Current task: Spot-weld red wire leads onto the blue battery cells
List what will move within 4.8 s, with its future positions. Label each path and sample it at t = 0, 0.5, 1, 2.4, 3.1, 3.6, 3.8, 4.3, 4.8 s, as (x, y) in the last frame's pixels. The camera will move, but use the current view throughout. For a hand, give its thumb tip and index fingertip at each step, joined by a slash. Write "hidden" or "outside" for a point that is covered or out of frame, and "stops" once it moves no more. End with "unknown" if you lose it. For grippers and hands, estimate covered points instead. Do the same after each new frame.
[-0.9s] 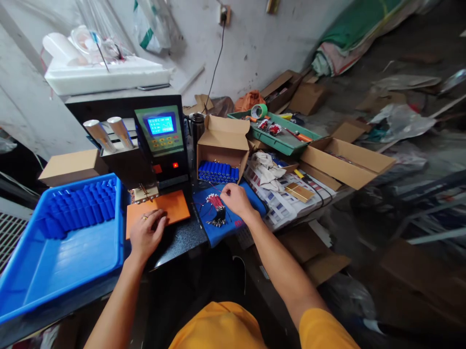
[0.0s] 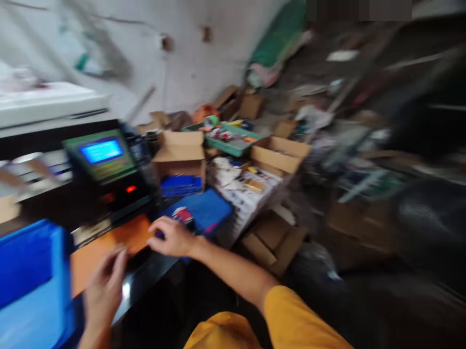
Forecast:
blue battery cell: hidden hidden hidden (110, 237) (115, 230) stops
red and black wire lead: (148, 239) (134, 249) (146, 239) (133, 222) (118, 223) (118, 224) (118, 223) (120, 226) (121, 229)
right hand: (152, 238)/(154, 237) (131, 251)/(139, 249) (143, 233)/(148, 234) (133, 217)/(137, 219) (118, 222)/(116, 224) (117, 222)/(116, 224) (117, 222)/(116, 224) (119, 225)/(124, 227) (121, 228)/(128, 231)

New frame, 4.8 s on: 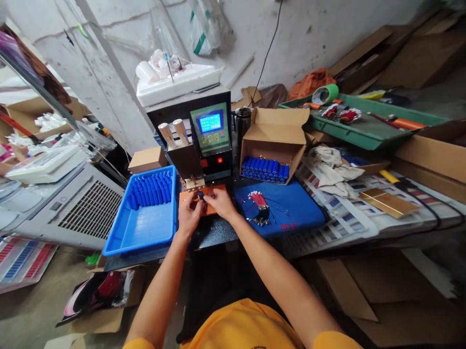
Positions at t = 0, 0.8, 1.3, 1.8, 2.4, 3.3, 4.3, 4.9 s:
blue battery cell: (200, 195) (202, 196) (200, 196) (201, 205) (199, 198) stops
red and black wire lead: (204, 196) (203, 204) (206, 202) (210, 204) (206, 197) (204, 192) stops
left hand: (202, 199)/(200, 193) (202, 208)/(204, 211) (204, 200)/(201, 193) (203, 207)/(201, 201) (204, 201)/(204, 197) (203, 199)/(205, 192) stops
right hand: (204, 196)/(208, 200) (203, 204)/(204, 205) (207, 201)/(210, 203) (210, 200)/(213, 204) (205, 193)/(210, 198) (205, 190)/(206, 192) (203, 190)/(203, 193) (201, 190)/(202, 193)

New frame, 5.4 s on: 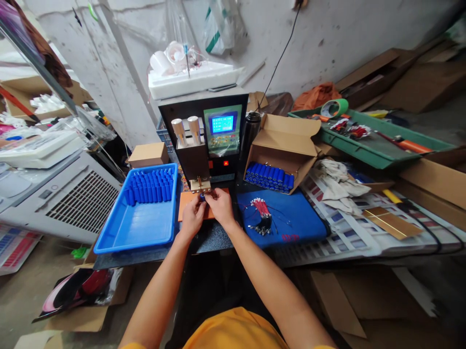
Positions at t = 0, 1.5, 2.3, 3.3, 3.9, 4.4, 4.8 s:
blue battery cell: (202, 198) (201, 197) (202, 198) (203, 197) (203, 198) (207, 203) (215, 205)
right hand: (204, 193)/(205, 196) (204, 195)/(204, 196) (205, 201)/(206, 200) (205, 200)/(205, 198) (205, 202)/(206, 200) (209, 205)/(208, 198) (220, 206)/(219, 204)

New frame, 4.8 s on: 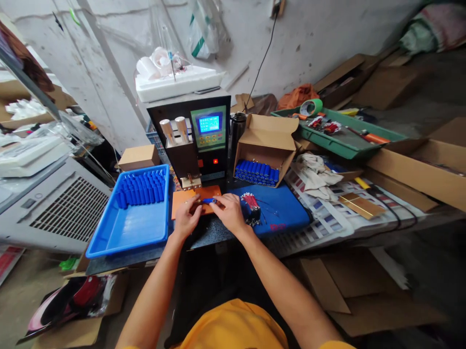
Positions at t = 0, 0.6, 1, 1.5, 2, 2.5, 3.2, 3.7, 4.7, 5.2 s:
blue battery cell: (208, 201) (278, 180) (273, 180) hidden hidden hidden hidden hidden hidden hidden
red and black wire lead: hidden hidden hidden hidden hidden hidden (243, 197) (236, 204) (207, 214) (202, 215)
left hand: (201, 206)/(201, 195) (204, 209)/(204, 204) stops
right hand: (212, 201)/(211, 199) (272, 176)/(273, 173) (272, 178)/(271, 175) (285, 189)/(280, 183) (293, 198)/(291, 195) (286, 198)/(283, 196) (286, 197)/(282, 196) (272, 198)/(268, 199) (205, 210)/(206, 214) (202, 211)/(205, 218)

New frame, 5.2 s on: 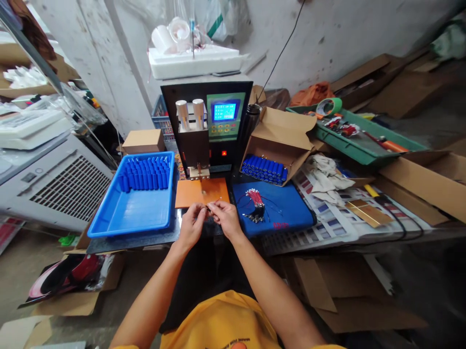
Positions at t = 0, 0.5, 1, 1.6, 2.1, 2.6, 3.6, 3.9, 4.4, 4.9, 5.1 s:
blue battery cell: hidden hidden hidden (129, 186) (195, 188) (203, 186) stops
red and black wire lead: (208, 207) (204, 201) (201, 192) (208, 189) (215, 187) (210, 183) (205, 180) (205, 181) (205, 181) (205, 185) (208, 187)
left hand: (208, 209)/(207, 212) (199, 200)/(200, 204) (124, 185)/(125, 172) (140, 184)/(134, 180) (205, 189)/(201, 182) stops
right hand: (208, 203)/(210, 211) (204, 198)/(206, 203) (205, 187)/(206, 191) (210, 184)/(211, 189) (216, 185)/(217, 190) (212, 181)/(212, 187) (204, 180)/(203, 184) (204, 180)/(203, 183) (204, 181)/(204, 184) (207, 181)/(210, 189) (209, 182)/(214, 190)

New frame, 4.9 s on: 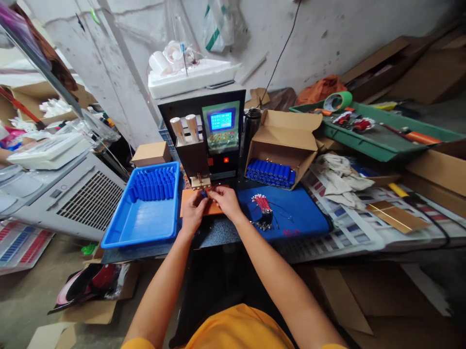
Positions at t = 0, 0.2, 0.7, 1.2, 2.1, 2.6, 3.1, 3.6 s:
red and black wire lead: (207, 194) (209, 196) (214, 194) (206, 203) (217, 196) (212, 196) (208, 192) (207, 191)
left hand: (208, 197)/(206, 191) (207, 197)/(204, 191) (204, 209)/(204, 205) (206, 206)/(207, 207) (207, 203)/(208, 196) (208, 198)/(208, 197) stops
right hand: (207, 190)/(212, 197) (210, 190)/(215, 198) (215, 188)/(218, 196) (205, 204)/(206, 205) (219, 188)/(221, 197) (215, 189)/(217, 197) (208, 188)/(209, 195) (206, 190)/(207, 194)

